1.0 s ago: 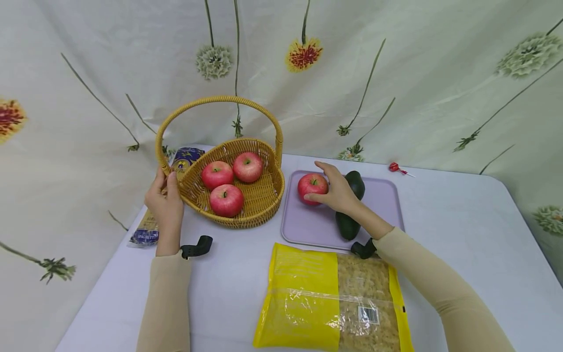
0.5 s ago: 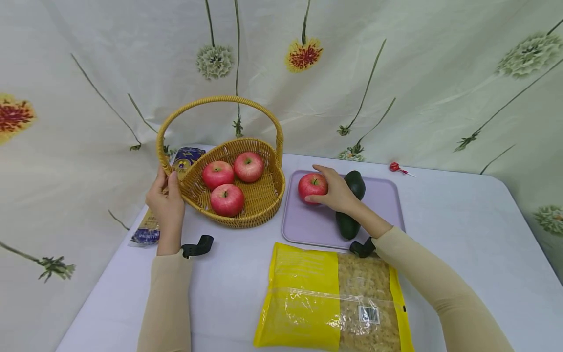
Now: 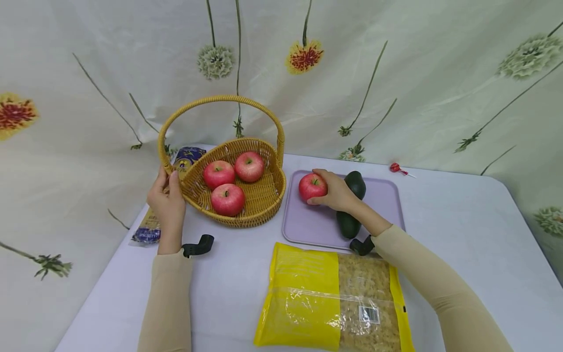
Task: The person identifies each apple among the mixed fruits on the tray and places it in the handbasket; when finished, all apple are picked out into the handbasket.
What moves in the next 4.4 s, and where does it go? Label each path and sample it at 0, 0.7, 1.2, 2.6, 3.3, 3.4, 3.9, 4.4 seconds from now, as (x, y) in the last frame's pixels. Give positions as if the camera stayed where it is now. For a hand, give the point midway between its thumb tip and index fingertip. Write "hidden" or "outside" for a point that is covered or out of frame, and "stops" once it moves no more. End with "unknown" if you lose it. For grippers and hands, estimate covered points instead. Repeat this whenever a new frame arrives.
red apple: (313, 189) (313, 188) (317, 177) (256, 178) (252, 180) (252, 181) (248, 186) (249, 186)
right hand: (300, 185) (299, 184) (303, 175) (243, 175) (239, 177) (239, 178) (237, 184) (237, 184)

